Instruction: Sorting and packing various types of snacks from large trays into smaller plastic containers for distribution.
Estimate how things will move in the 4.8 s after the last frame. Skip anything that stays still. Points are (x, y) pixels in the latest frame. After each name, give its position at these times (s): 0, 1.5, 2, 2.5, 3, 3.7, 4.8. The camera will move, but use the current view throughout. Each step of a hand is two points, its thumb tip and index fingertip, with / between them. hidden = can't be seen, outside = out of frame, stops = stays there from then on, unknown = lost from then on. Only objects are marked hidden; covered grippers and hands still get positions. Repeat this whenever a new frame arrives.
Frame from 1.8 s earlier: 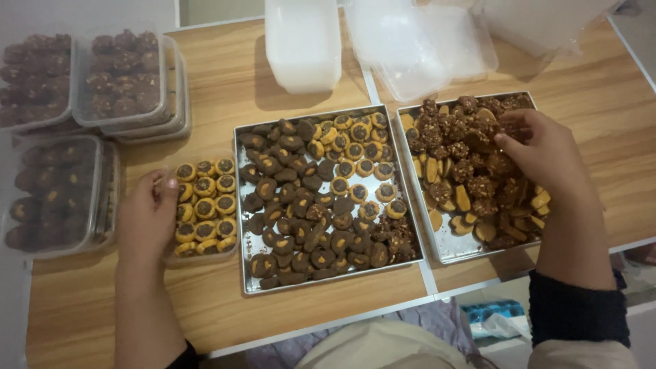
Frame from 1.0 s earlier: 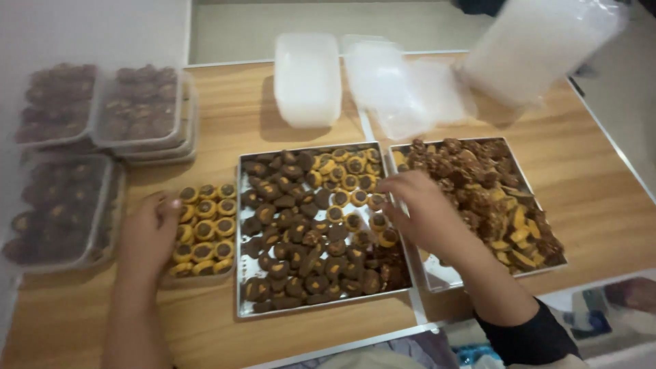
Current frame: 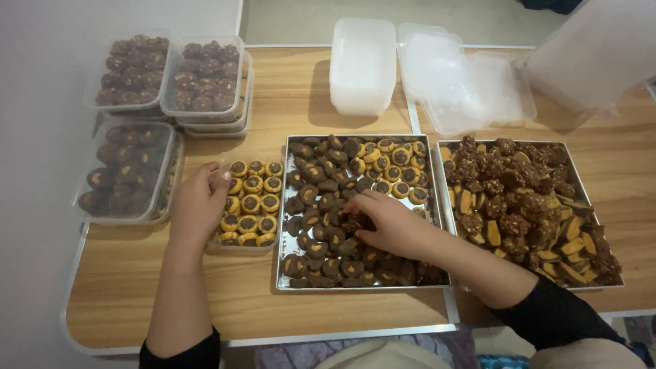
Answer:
chocolate nut cluster cookie: hidden hidden (463, 192) (535, 177) hidden hidden hidden
right hand: (359, 237)/(352, 213) (482, 206)/(458, 191) (473, 209)/(474, 195) (517, 174)/(525, 174) (557, 169)/(565, 168) (501, 217)/(497, 206) (493, 213)/(489, 200)

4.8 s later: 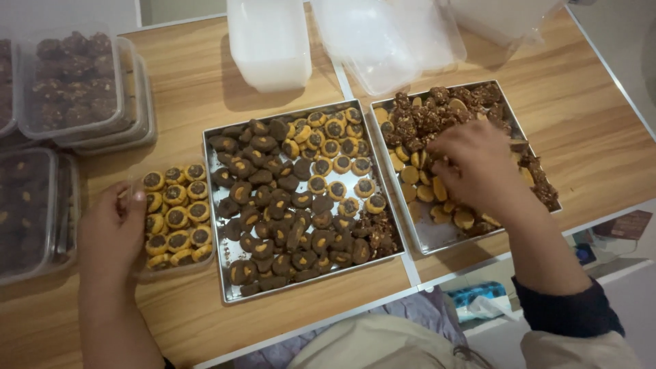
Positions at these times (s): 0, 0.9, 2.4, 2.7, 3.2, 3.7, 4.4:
yellow cookie with chocolate center: hidden hidden (350, 190) (350, 195) (340, 179) stops
yellow cookie with chocolate center: hidden hidden hidden hidden hidden (420, 203) (404, 173)
right hand: (434, 167)/(429, 154) (417, 224)/(410, 201) (360, 201)/(357, 177) (352, 213)/(342, 180) (344, 193)/(340, 169) (431, 220)/(427, 209) (384, 186)/(383, 171)

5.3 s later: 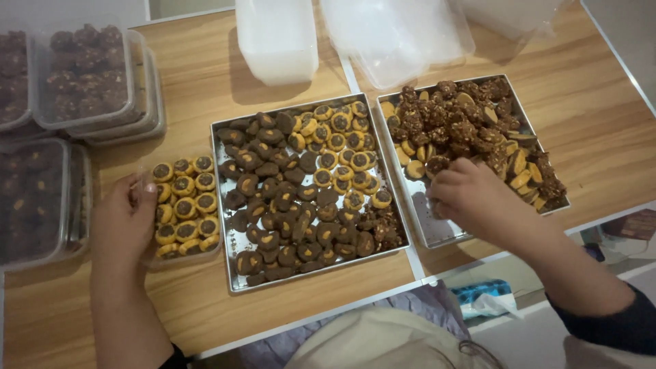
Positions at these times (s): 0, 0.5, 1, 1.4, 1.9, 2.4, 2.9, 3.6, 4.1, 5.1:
yellow cookie with chocolate center: hidden hidden (391, 186) (360, 194) (361, 201) (361, 201) (361, 201) (361, 201) hidden hidden
yellow cookie with chocolate center: hidden hidden hidden hidden hidden hidden (464, 215) (435, 215) (349, 188) (348, 188)
right hand: (436, 209)/(431, 202) (453, 215)/(448, 212) (397, 198)/(385, 180) (374, 209)/(356, 196) (464, 200)/(461, 197) (465, 226)/(491, 235) (461, 226)/(485, 232) (440, 222)/(441, 214) (347, 193)/(354, 192) (418, 180)/(419, 165)

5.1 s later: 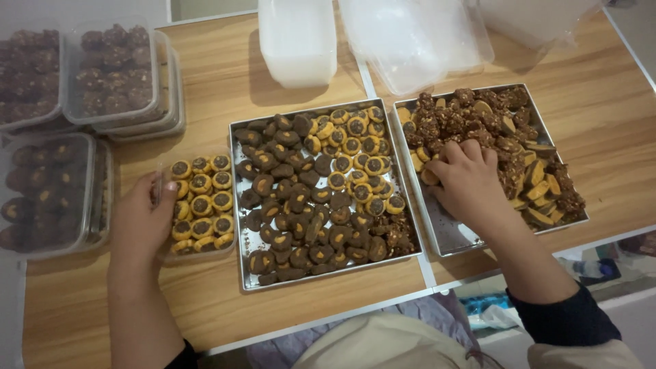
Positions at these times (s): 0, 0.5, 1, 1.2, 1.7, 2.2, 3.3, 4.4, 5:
yellow cookie with chocolate center: (429, 175) (433, 168) (379, 172) (359, 175) hidden hidden hidden hidden hidden
yellow cookie with chocolate center: hidden hidden hidden hidden hidden (419, 162) (358, 152) stops
right hand: (432, 187)/(433, 172) (427, 180)/(433, 178) (386, 180)/(381, 172) (361, 177)/(359, 169) (372, 163)/(363, 148) (426, 176)/(421, 160) (360, 159)/(362, 148) (428, 176)/(429, 154) (427, 184)/(427, 163)

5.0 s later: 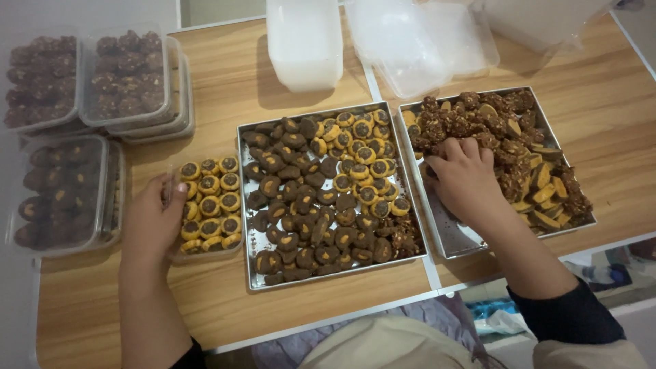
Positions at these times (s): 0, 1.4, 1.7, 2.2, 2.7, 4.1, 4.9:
right hand: (433, 186)/(433, 165) (446, 194)/(448, 179) (461, 191)/(455, 180) (496, 155)/(505, 147) (441, 193)/(458, 188) (434, 142)/(438, 134) (443, 179)/(453, 162)

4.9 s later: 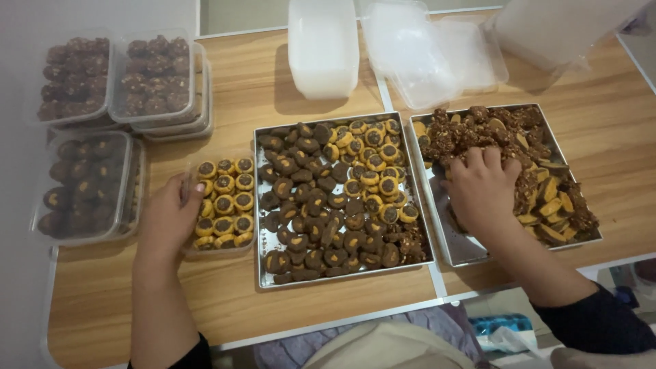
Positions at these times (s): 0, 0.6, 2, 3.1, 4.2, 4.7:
chocolate nut cluster cookie: hidden hidden (432, 149) (474, 128) hidden hidden
right hand: (451, 187)/(462, 171) (429, 181)/(430, 169) (427, 157)/(427, 142) (461, 133)/(466, 118) (434, 179)/(432, 158) (434, 177)/(428, 152)

